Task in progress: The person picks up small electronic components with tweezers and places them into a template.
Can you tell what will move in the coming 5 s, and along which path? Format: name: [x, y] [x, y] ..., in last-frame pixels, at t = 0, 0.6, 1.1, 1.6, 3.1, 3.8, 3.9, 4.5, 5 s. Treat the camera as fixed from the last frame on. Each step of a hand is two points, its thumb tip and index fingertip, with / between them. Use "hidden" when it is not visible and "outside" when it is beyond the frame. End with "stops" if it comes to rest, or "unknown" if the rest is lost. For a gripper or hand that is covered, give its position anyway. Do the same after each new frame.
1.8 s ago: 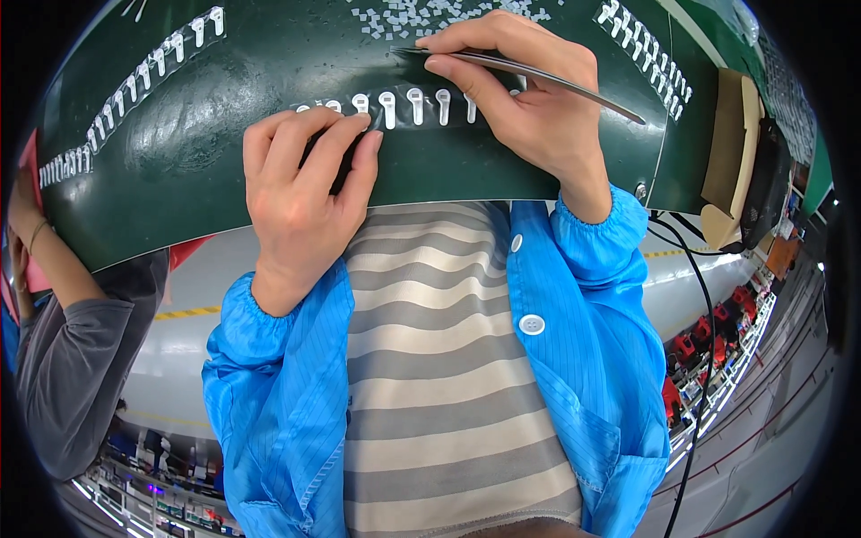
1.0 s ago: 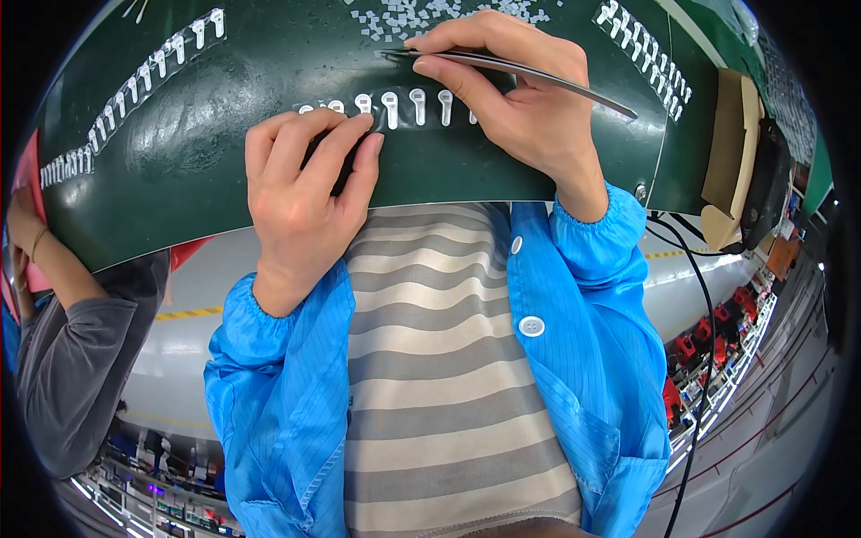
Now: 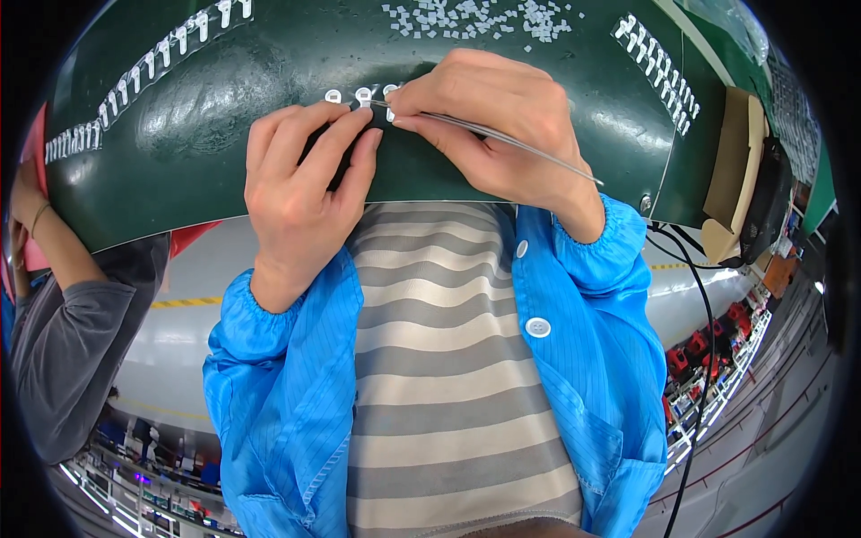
metal tweezers: [490, 132] [534, 96] [578, 73] [580, 68] [543, 89] [559, 177] [556, 164] [661, 180] [688, 168]
clear strip of white plastic parts: [444, 105] [444, 105] [444, 105] [444, 105] [444, 105] [471, 105] [487, 117] [662, 140] [667, 97]
left hand: [364, 133]/[365, 116] [367, 136]/[366, 114] [375, 139]/[375, 115] [374, 140]/[377, 118] [353, 126]/[350, 106] [343, 118]/[338, 78] [349, 113]/[343, 83] [637, 73]/[647, 58] [659, 38]/[667, 21]
right hand: [408, 121]/[401, 105] [442, 99]/[435, 78] [496, 54]/[496, 34] [500, 43]/[509, 37] [459, 91]/[448, 61] [542, 138]/[548, 120] [535, 152]/[542, 134] [645, 141]/[661, 135] [666, 129]/[678, 137]

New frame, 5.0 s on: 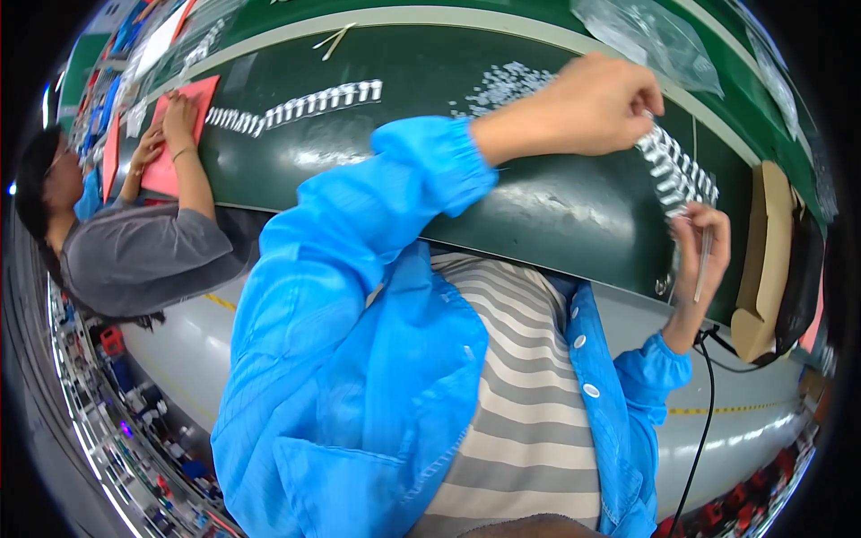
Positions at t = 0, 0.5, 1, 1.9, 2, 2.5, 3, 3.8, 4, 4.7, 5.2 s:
metal tweezers: [704, 253] [711, 245] [626, 197] [606, 178] [611, 180] [611, 193] [603, 224] [598, 153] [595, 151] [589, 171] [589, 183]
clear strip of white plastic parts: [665, 178] [664, 165] [652, 158] stops
clear strip of white plastic parts: [323, 101] [323, 101] [423, 185] [449, 183] [450, 183] [452, 179] stops
left hand: [645, 122]/[652, 106] [425, 90]/[409, 58] [453, 230]/[458, 201] [504, 224]/[511, 205] [503, 225]/[510, 208] [502, 230]/[513, 213] [505, 231]/[517, 213] [507, 229]/[518, 206] [503, 228]/[514, 206] [491, 221]/[499, 204] [496, 224]/[507, 205]
right hand: [681, 218]/[692, 223] [704, 218]/[706, 221] [601, 174]/[589, 147] [567, 165]/[563, 149] [567, 166]/[564, 149] [578, 184]/[571, 170] [568, 220]/[560, 213] [553, 144]/[554, 135] [549, 146]/[551, 137] [545, 189]/[542, 178] [544, 197]/[539, 184]

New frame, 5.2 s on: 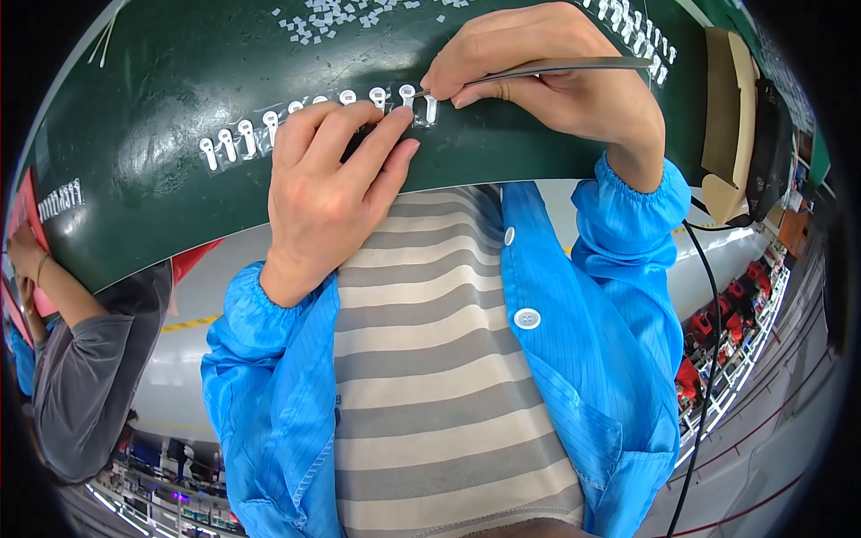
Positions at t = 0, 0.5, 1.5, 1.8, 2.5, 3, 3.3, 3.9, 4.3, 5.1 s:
metal tweezers: [538, 67] [537, 68] [549, 12] [547, 9] [530, 105] [567, 33] [551, 11] [543, 49] [523, 75] [549, 2]
clear strip of white plastic parts: [320, 117] [320, 117] [320, 117] [320, 117] [339, 106] [345, 101] [355, 96] stops
left hand: [398, 146]/[404, 118] [399, 144]/[408, 111] [392, 144]/[402, 110] [392, 139]/[398, 110] [389, 137]/[397, 115] [397, 137]/[408, 102] [396, 143]/[405, 107] [382, 132]/[388, 105] [384, 133]/[388, 109] [393, 134]/[400, 98]
right hand: [465, 101]/[454, 86] [467, 105]/[455, 87] [474, 9]/outside [467, 2]/outside [454, 103]/[444, 92] [467, 38]/[467, 20] outside [472, 66]/[463, 43] [451, 90]/[442, 79] [467, 13]/outside

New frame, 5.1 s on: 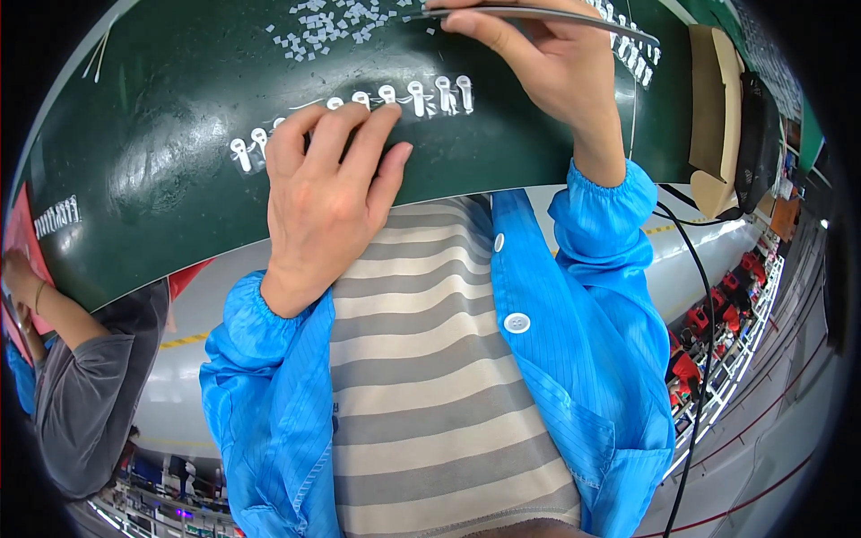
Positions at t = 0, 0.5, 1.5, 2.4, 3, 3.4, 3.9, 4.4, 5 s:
metal tweezers: [538, 13] [529, 1] [496, 165] [554, 62] [541, 4] [541, 74] [481, 164] [548, 64] [522, 29]
clear strip of white plastic parts: [359, 112] [371, 108] [372, 110] [384, 105] [384, 105] [389, 106] [395, 102] stops
left hand: [387, 148]/[394, 112] [379, 154]/[382, 122] [371, 155]/[378, 126] [374, 151]/[383, 112] [379, 157]/[381, 117] [356, 147]/[361, 121] [363, 149]/[373, 121] [371, 148]/[374, 116] [364, 149]/[365, 118]
right hand: [458, 26]/[452, 13] [455, 8]/outside [419, 121]/[419, 107] [461, 53]/[463, 31] outside [437, 66]/[438, 44] [400, 119]/[398, 109] [458, 51]/[460, 30] [438, 17]/[443, 1]

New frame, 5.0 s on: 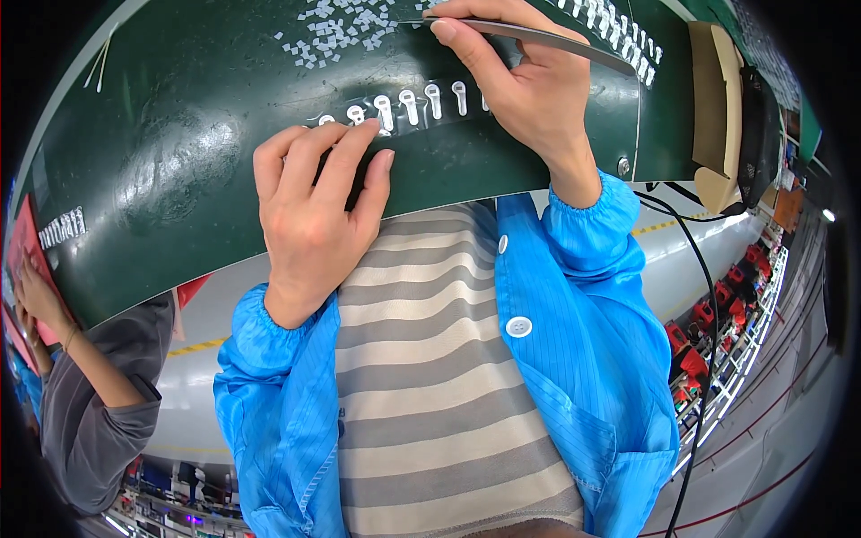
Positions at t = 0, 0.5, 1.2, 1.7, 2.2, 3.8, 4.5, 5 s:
metal tweezers: [527, 35] [480, 172] [533, 94] [524, 39] [492, 157] [507, 50] [494, 34] [508, 20]
clear strip of white plastic parts: [408, 109] [405, 108] [413, 110] [413, 110] [411, 111] [428, 117] stops
left hand: [374, 157]/[375, 126] [360, 152]/[363, 133] [366, 150]/[369, 124] [373, 160]/[377, 134] [348, 160]/[352, 134] [362, 161]/[363, 130] [349, 159]/[344, 134] unknown
right hand: [444, 24]/[448, 8] [400, 135]/[395, 120] [432, 75]/[436, 54] [443, 30]/[447, 14] [404, 120]/[404, 95] [421, 45]/[423, 25] [416, 34]/[415, 12] [423, 27]/[420, 7]

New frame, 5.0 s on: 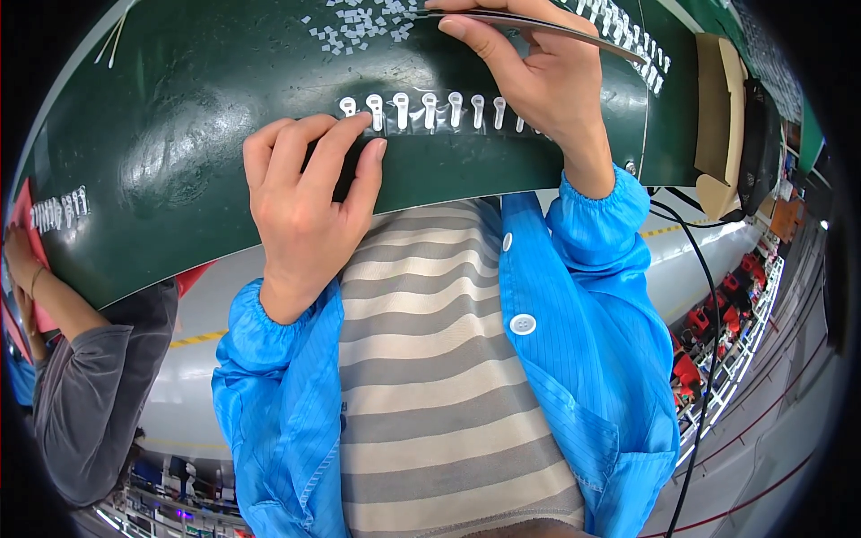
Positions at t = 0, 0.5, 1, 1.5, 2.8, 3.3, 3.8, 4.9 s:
metal tweezers: [535, 24] [525, 62] [512, 105] [515, 104] [501, 115] [504, 122] [503, 122] [506, 35]
right hand: [454, 24]/[452, 4] [426, 56]/[428, 35] [421, 96]/[421, 72] [423, 97]/[422, 73] [421, 114]/[411, 100] [422, 118]/[414, 106] [424, 118]/[413, 104] [424, 36]/[424, 18]

